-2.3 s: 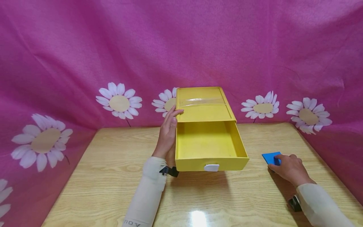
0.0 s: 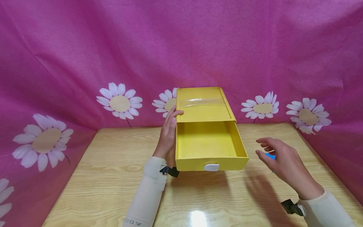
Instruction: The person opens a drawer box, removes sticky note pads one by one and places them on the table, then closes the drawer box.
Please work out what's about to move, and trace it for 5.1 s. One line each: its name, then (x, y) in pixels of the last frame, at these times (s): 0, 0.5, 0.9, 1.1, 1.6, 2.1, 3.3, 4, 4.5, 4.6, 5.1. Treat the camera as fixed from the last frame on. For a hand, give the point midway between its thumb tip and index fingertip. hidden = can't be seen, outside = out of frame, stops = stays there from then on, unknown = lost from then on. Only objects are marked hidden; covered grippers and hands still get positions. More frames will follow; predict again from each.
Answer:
right hand: (255, 145) (253, 146) (254, 149) (253, 153) (243, 163) (230, 166) (220, 167) (219, 166) (219, 165) (219, 164) (218, 161)

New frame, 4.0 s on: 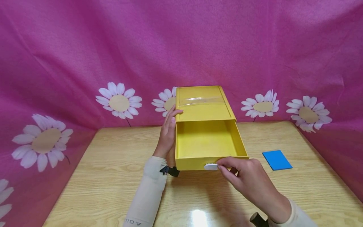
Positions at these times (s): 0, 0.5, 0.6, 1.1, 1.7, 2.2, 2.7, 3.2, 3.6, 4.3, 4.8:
yellow drawer with white tab: (209, 146) (209, 146) (209, 145) (209, 144) (208, 141) (207, 138) (207, 136) (206, 135) (206, 133) stops
right hand: (218, 165) (219, 164) (219, 163) (218, 161) (216, 154) (215, 149) (214, 145) (214, 142) (214, 140) (213, 136) (213, 135)

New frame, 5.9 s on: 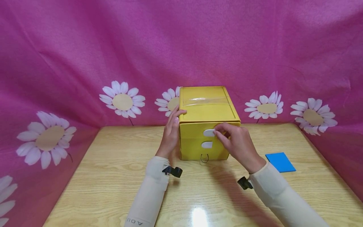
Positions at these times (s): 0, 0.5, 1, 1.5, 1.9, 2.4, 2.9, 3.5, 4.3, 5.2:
right hand: (215, 131) (215, 130) (215, 130) (215, 129) (216, 131) (216, 134) (215, 138) (214, 140) (212, 142) (211, 143)

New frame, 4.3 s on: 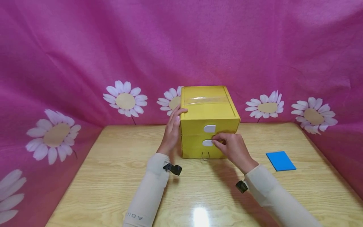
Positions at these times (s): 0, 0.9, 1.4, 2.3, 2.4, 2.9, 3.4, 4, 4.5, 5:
right hand: (213, 140) (212, 141) (212, 142) (213, 144) (213, 144) (213, 146) (214, 148) (214, 150) stops

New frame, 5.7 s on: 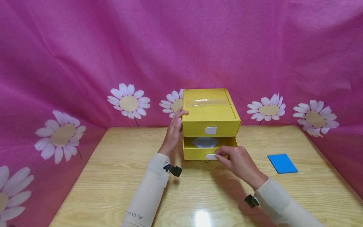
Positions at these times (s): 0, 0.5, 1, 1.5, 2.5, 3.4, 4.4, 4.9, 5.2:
yellow drawer with white tab: (209, 149) (209, 150) (209, 151) (210, 151) (210, 153) (210, 154) stops
right hand: (216, 155) (216, 157) (217, 159) (217, 160) (218, 162) (218, 165) (218, 168) stops

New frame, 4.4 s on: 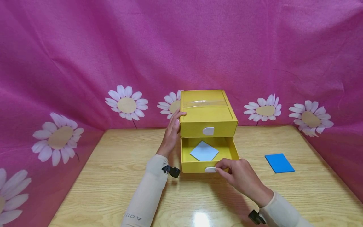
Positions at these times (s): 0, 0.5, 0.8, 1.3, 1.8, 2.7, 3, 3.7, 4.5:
right hand: (216, 168) (216, 170) (216, 170) (217, 172) (217, 174) (217, 176) (218, 177) (218, 177) (218, 169)

